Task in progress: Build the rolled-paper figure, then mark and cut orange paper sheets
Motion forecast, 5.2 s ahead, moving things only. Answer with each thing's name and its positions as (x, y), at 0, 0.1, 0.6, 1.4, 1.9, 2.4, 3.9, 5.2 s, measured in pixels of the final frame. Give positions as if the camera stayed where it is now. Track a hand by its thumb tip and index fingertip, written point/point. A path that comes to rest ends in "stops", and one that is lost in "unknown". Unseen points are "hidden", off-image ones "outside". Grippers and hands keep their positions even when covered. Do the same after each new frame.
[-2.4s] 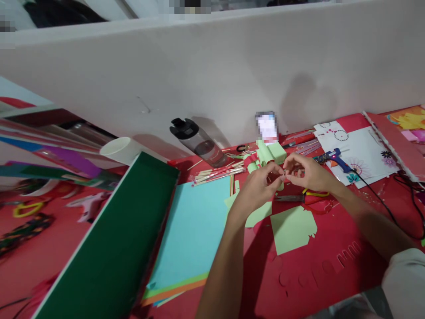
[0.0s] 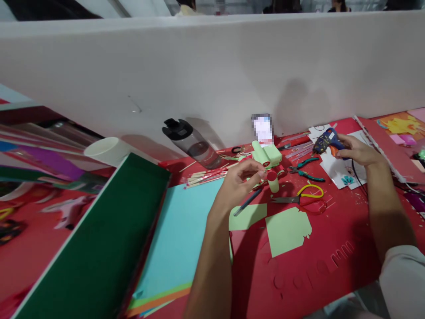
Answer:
blue hot glue gun: (329, 141) (331, 133) (293, 147) (292, 150) (289, 152) (293, 141) (291, 168) (293, 165)
tiny green paper star: (265, 171) (268, 171) (281, 173) (281, 173) (281, 173) (255, 166) (264, 167) (264, 167)
left hand: (268, 172)/(264, 174) (270, 172)/(266, 174) (279, 176)/(278, 173) (278, 175)/(278, 180) (276, 179)/(277, 182) (255, 166)/(252, 172) (260, 169)/(258, 173) (261, 169)/(259, 173)
right hand: (332, 155)/(333, 148) (329, 152)/(329, 146) (282, 170)/(284, 167) (280, 173)/(284, 169) (279, 174)/(284, 170) (304, 162)/(306, 160) (290, 174)/(296, 173) (290, 172)/(296, 171)

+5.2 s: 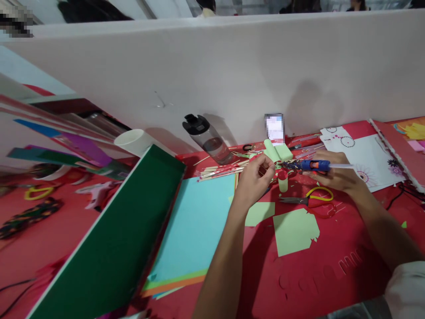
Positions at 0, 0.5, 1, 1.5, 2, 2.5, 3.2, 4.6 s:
blue hot glue gun: (311, 166) (311, 166) (312, 164) (311, 164) (312, 164) (312, 163) (326, 159) (336, 141)
right hand: (302, 173)/(307, 172) (303, 172)/(307, 170) (303, 171)/(304, 166) (304, 171)/(304, 165) (303, 172)/(304, 167) (303, 170)/(303, 161) (313, 168)/(313, 166) (336, 149)/(342, 153)

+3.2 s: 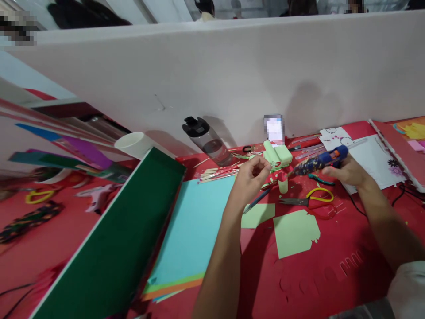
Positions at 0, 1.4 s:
blue hot glue gun: (325, 159) (336, 141)
right hand: (313, 169)/(313, 167) (336, 149)/(342, 153)

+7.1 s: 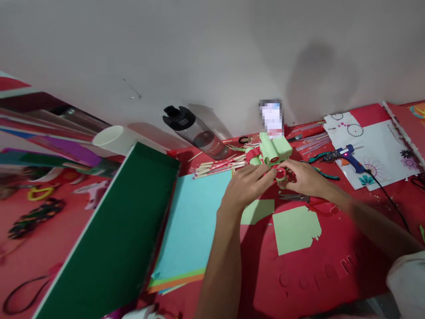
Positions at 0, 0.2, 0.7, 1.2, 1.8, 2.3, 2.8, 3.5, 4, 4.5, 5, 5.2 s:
green paper tube with red end cap: (282, 178) (282, 178) (282, 177) (282, 177) (282, 177) (283, 177) (284, 178) (284, 175) (284, 176) (287, 176) (286, 180) (288, 193)
tiny green paper star: (279, 171) (279, 171) (280, 171) (281, 172) (283, 173) hidden hidden (284, 170) (284, 172) (287, 173) (289, 168) (288, 175)
left hand: (268, 174)/(272, 178) (269, 174)/(272, 178) (266, 174)/(275, 175) (268, 179)/(277, 173) (275, 184)/(282, 174) (277, 186)/(285, 171) (277, 185)/(286, 172) (274, 183)/(282, 174) (272, 182)/(279, 174) (277, 186)/(285, 174) (274, 177)/(274, 176) (281, 181)/(289, 166)
right hand: (279, 183)/(277, 172) (279, 183)/(277, 173) (281, 181)/(278, 173) (284, 182)/(278, 173) (283, 182)/(278, 174) (282, 181)/(278, 174) (283, 181)/(279, 175) (283, 181)/(280, 173) (283, 183)/(278, 173) (285, 184)/(280, 175) (286, 182)/(280, 166) (288, 189)/(281, 166)

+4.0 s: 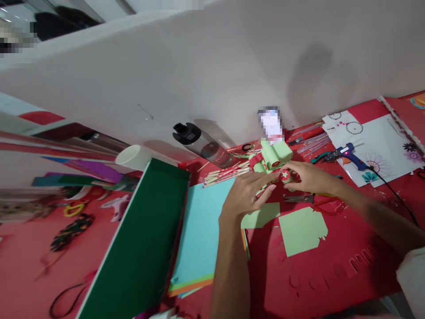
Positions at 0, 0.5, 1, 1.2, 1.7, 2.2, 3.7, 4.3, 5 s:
green paper tube with red end cap: (286, 178) (289, 178) (288, 182) (290, 195) (306, 203) (298, 188) (295, 177) (296, 181) (296, 169)
tiny green paper star: (286, 175) (289, 176) (290, 170) (289, 177) (294, 176) (299, 175) (295, 176) (296, 181) (296, 168)
left hand: (274, 185)/(281, 176) (280, 188)/(287, 177) (276, 180)/(277, 179) (283, 183)/(289, 168) (285, 182)/(298, 176) (281, 179)/(285, 177) (290, 173)/(288, 179) (292, 177)/(286, 184) (289, 169)/(285, 177)
right hand: (286, 185)/(281, 176) (287, 186)/(282, 177) (288, 184)/(281, 169) (290, 190)/(282, 169) (297, 190)/(281, 170) (299, 189)/(285, 166) (302, 179)/(292, 172) (302, 180)/(293, 176) (297, 176)/(293, 166)

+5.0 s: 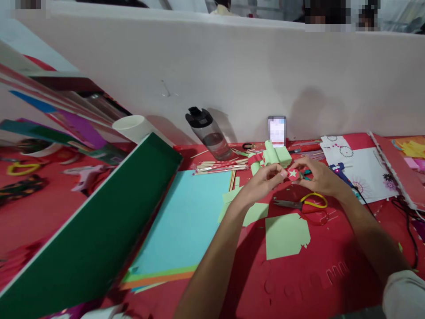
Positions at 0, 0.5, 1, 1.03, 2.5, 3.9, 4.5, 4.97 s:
green paper tube with red end cap: (294, 175) (293, 175) (293, 177) (293, 176) (297, 169) (284, 164) (282, 161) (279, 162)
left hand: (290, 172)/(283, 180) (289, 174)/(284, 181) (276, 163)/(272, 169) (276, 162)/(271, 169) (272, 169)/(277, 167) (278, 167)/(280, 157) (278, 167)/(276, 156) (277, 167)/(275, 157)
right hand: (293, 181)/(292, 171) (296, 179)/(291, 171) (295, 180)/(289, 172) (296, 180)/(289, 172) (304, 168)/(308, 150) (299, 165)/(297, 154) stops

